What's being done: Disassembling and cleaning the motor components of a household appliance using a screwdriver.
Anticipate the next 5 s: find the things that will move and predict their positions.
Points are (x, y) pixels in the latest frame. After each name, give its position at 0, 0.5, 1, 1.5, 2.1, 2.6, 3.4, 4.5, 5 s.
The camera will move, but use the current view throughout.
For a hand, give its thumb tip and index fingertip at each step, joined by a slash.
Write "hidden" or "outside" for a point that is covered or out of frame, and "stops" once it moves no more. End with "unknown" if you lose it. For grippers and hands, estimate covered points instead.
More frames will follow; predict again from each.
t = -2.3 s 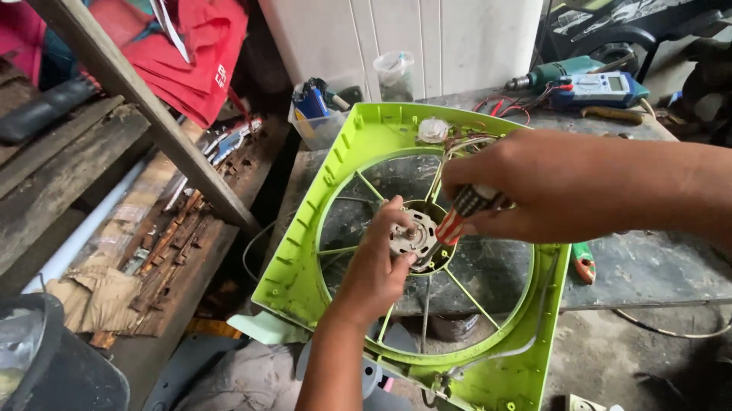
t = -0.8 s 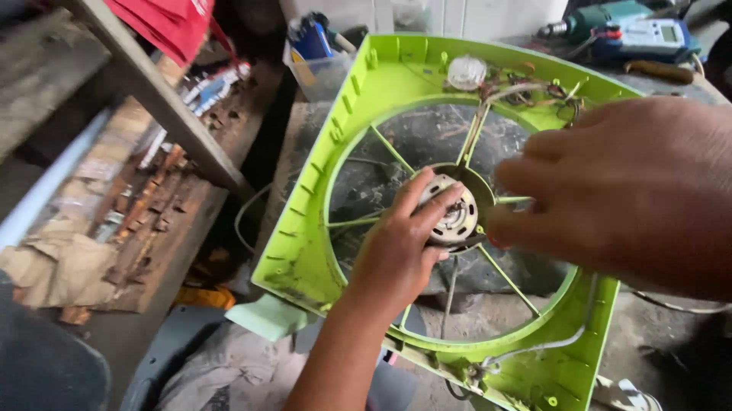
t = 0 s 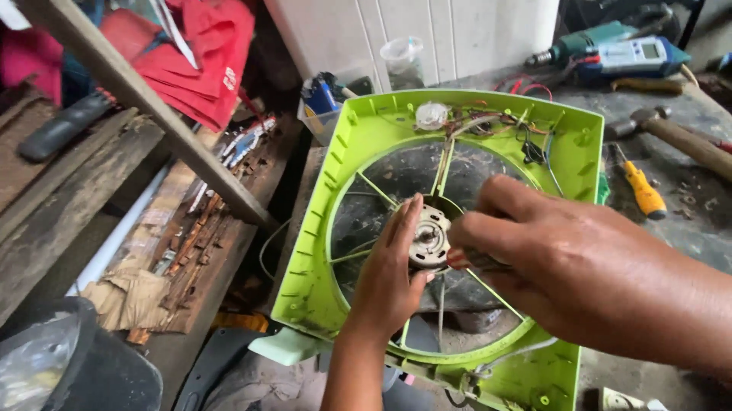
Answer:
stars-and-stripes handled screwdriver: (467, 258) (501, 206) (518, 174) (522, 172) (521, 172) (512, 181) (486, 201) (491, 179) (475, 161)
left hand: (431, 272)/(418, 195) (457, 266)/(413, 191) (451, 253)/(416, 197) (449, 248)/(422, 195) (449, 248)/(421, 195) (459, 243)/(424, 198) (457, 248)/(430, 203) (452, 251)/(415, 186) (443, 255)/(385, 175)
right hand: (476, 274)/(467, 254) (513, 216)/(510, 195) (525, 174)/(523, 162) (515, 181)/(525, 161) (522, 187)/(520, 168) (489, 196)/(539, 180) (542, 172)/(479, 176) (471, 182)/(507, 175) (493, 148)/(482, 123)

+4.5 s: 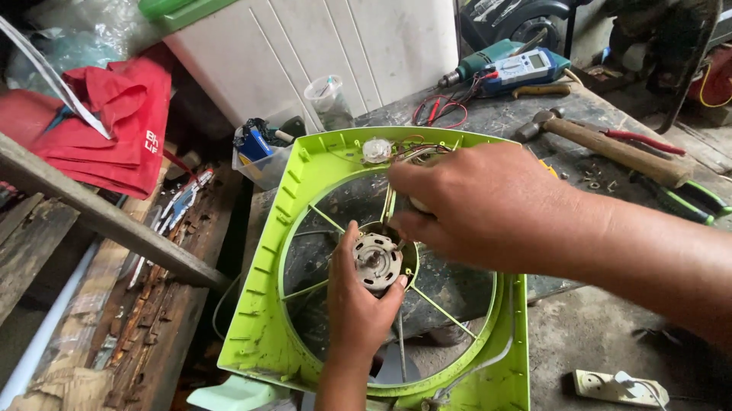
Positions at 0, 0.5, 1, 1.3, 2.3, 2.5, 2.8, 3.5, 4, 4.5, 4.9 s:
stars-and-stripes handled screwdriver: (414, 211) (391, 200) (346, 239) (343, 238) (318, 272) (305, 277) (301, 277) (336, 242) (454, 209) (492, 299) (515, 303)
round metal fan motor: (375, 261) (368, 264) (358, 277) (355, 278) (365, 277) (364, 276) (361, 277) (351, 296) (375, 275) (396, 264) (406, 269)
left hand: (402, 280)/(353, 223) (393, 287)/(320, 219) (359, 304)/(291, 236) (358, 303)/(291, 235) (368, 304)/(320, 243) (364, 301)/(334, 253) (363, 303)/(344, 256) (361, 326)/(309, 250) (375, 287)/(337, 225) (404, 279)/(388, 232) (419, 268)/(403, 237)
right hand: (396, 217)/(427, 204) (404, 186)/(388, 164) (347, 231)/(336, 201) (345, 233)/(331, 199) (307, 274)/(334, 251) (291, 280)/(320, 249) (311, 274)/(305, 278) (351, 235)/(319, 231) (479, 221)/(471, 197) (517, 334)/(501, 289) (534, 331)/(524, 325)

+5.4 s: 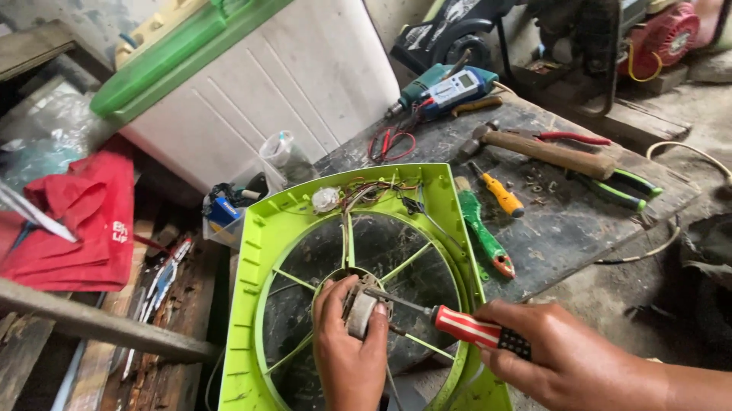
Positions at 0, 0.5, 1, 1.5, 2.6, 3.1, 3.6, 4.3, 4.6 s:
stars-and-stripes handled screwdriver: (463, 326) (457, 331) (456, 309) (463, 315) (469, 326) (453, 316) (448, 326) (455, 328) (450, 336)
round metal fan motor: (365, 312) (364, 310) (364, 314) (369, 321) (370, 325) (362, 322) stops
left hand: (376, 308)/(356, 281) (378, 309)/(357, 280) (375, 308)/(355, 282) (343, 301)/(361, 281) (361, 289)/(367, 289) (349, 287)/(357, 284) (341, 292)/(349, 288) stops
right hand: (480, 351)/(475, 341) (471, 336)/(486, 370) (480, 326)/(468, 307) (483, 337)/(479, 322) (473, 339)/(498, 343) (480, 304)/(492, 283) (452, 355)/(476, 304) (482, 355)/(487, 317) (467, 378)/(481, 323)

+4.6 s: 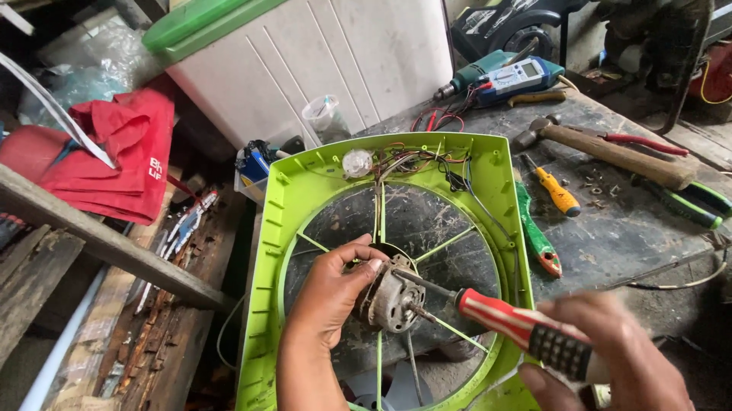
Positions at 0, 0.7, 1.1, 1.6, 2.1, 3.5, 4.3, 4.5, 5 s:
stars-and-stripes handled screwdriver: (503, 319) (504, 319) (506, 313) (520, 290) (527, 278) (468, 272) (447, 247) (442, 246) (433, 253)
round metal fan motor: (392, 298) (392, 301) (394, 299) (397, 302) (391, 295) (401, 277) stops
left hand: (380, 264)/(384, 261) (381, 267)/(387, 262) (381, 264)/(387, 261) (380, 266)/(382, 254) (368, 264)/(366, 264) (391, 265)/(390, 267) (390, 254)/(396, 253) (388, 252)/(395, 252) (385, 247)/(396, 248)
right hand: (516, 365)/(543, 310) (525, 360)/(537, 313) (531, 351)/(555, 303) unknown

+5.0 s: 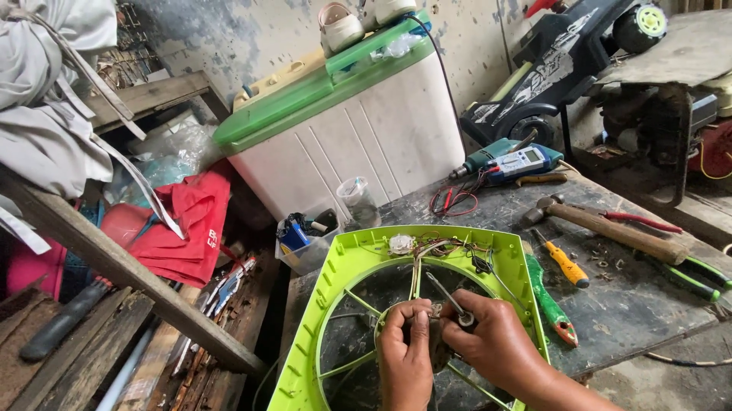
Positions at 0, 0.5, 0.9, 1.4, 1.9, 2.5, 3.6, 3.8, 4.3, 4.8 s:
stars-and-stripes handled screwdriver: (462, 315) (457, 316) (454, 318) (457, 313) (521, 292) (655, 260) (560, 381) (546, 375) (511, 371) (515, 376)
round metal fan motor: (438, 340) (436, 339) (436, 340) (436, 340) (437, 336) (428, 336) (425, 332) (425, 337) (422, 343) (425, 344)
left hand: (421, 309)/(429, 311) (419, 310)/(426, 305) (417, 307)/(426, 304) (418, 308)/(427, 304) (416, 314)/(424, 303) (406, 321)/(403, 316) (419, 351)/(402, 324) (417, 355)/(403, 341) (409, 357)/(401, 347) (411, 359)/(404, 349)
right hand: (440, 323)/(445, 329) (437, 320)/(444, 327) (435, 321)/(444, 323) (434, 313)/(437, 323) (494, 280)/(486, 282) (619, 240)/(612, 233) (558, 390)/(543, 368) (554, 400)/(531, 365) (522, 396)/(506, 360) (532, 402)/(511, 365)

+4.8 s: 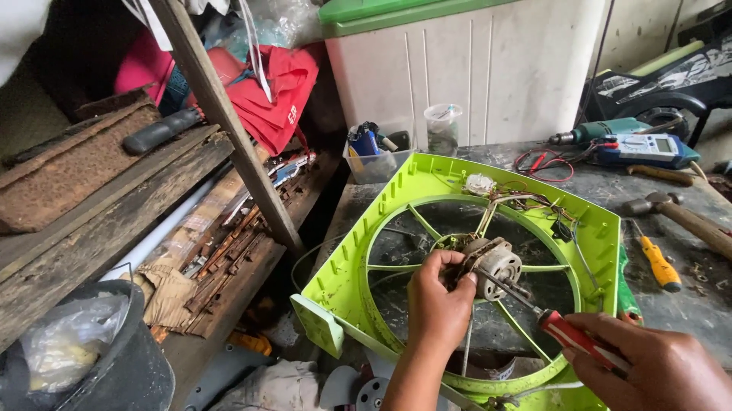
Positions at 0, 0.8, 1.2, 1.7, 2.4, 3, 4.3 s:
stars-and-stripes handled screwdriver: (566, 332) (579, 356) (597, 334) (591, 339) stops
left hand: (472, 276)/(467, 266) (470, 269)/(469, 268) (471, 265)/(470, 264) (467, 270)/(464, 268) (469, 268)/(458, 272) (470, 270)/(460, 275) (468, 264)/(458, 279)
right hand: (576, 359)/(565, 323) (588, 381)/(598, 358) (646, 319)/(642, 335) (636, 351)/(652, 343) (645, 365)/(649, 344) (646, 375)/(644, 345) (623, 370)/(648, 342)

